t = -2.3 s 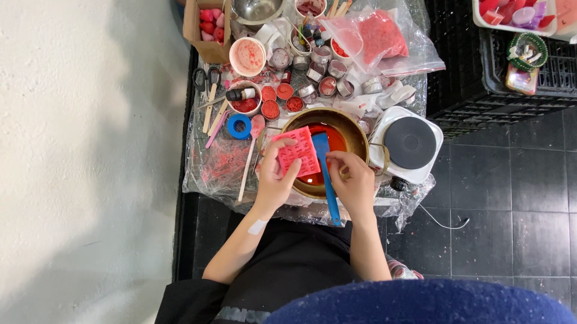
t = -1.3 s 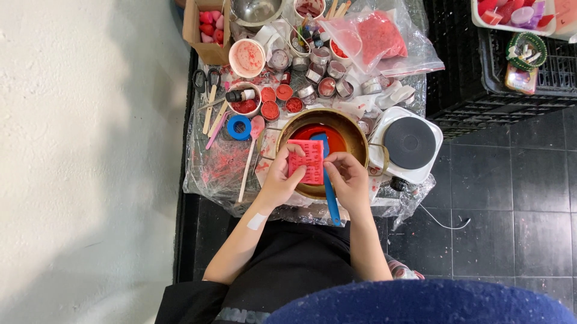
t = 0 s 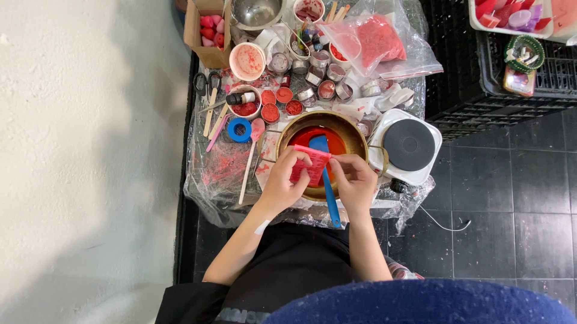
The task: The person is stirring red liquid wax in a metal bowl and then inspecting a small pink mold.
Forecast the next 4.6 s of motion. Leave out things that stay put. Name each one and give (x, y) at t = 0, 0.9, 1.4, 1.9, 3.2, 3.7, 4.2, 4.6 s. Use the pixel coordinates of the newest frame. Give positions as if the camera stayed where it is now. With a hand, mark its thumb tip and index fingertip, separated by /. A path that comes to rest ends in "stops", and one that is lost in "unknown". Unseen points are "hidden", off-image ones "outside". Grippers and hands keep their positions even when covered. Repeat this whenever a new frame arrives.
pink square silicone mold: (309, 166) (308, 154) (305, 164) (305, 168) (311, 176) (311, 175) (310, 166) (317, 164)
left hand: (306, 172)/(307, 163) (301, 164)/(289, 136) (306, 165)/(301, 147) (311, 168)/(312, 152) (308, 170)/(317, 163) (306, 165)/(316, 161) (304, 163)/(313, 154) (317, 173)/(323, 152)
right hand: (333, 162)/(334, 157) (335, 163)/(335, 153) (328, 163)/(330, 156) (319, 162)/(325, 159) (321, 167)/(317, 160) (324, 164)/(326, 160) (322, 163)/(327, 154) (325, 165)/(326, 155)

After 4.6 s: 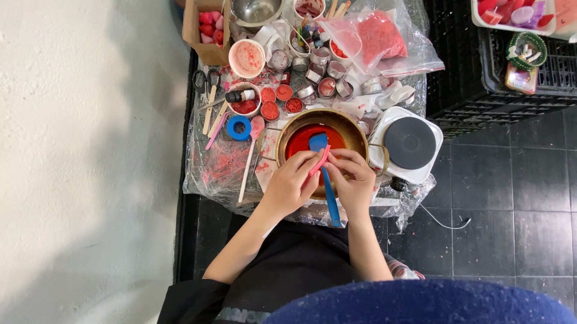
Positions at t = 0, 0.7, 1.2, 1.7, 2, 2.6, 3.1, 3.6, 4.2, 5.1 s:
pink square silicone mold: (318, 163) (316, 166) (314, 168) (311, 166) (311, 167) (312, 165) (306, 157) (309, 155) (305, 152) (302, 148)
left hand: (318, 172)/(325, 151) (311, 167)/(319, 154) (305, 163)/(313, 154) (309, 168)/(312, 151) (313, 170)/(316, 152) (307, 166)/(306, 144) (291, 156)/(291, 139) (304, 166)/(293, 141) (305, 166)/(293, 127) (307, 169)/(288, 126)
right hand: (326, 164)/(328, 154) (346, 156)/(346, 153) (331, 163)/(332, 143) (323, 162)/(325, 149) (326, 158)/(329, 153) (332, 163)/(334, 160) (339, 158)/(338, 148) (335, 161)/(333, 153) (322, 166)/(320, 158) (315, 177)/(316, 171)

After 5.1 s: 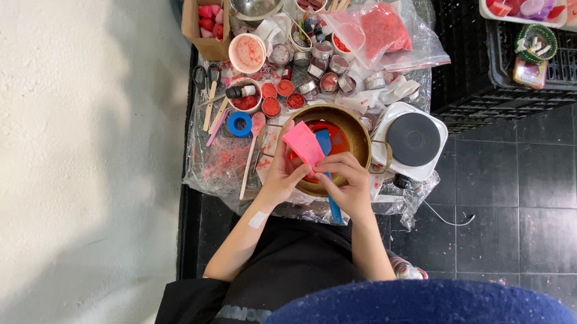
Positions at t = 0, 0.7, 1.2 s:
right hand: (317, 176)/(318, 169) (318, 175)/(318, 172) (334, 159)/(334, 155)

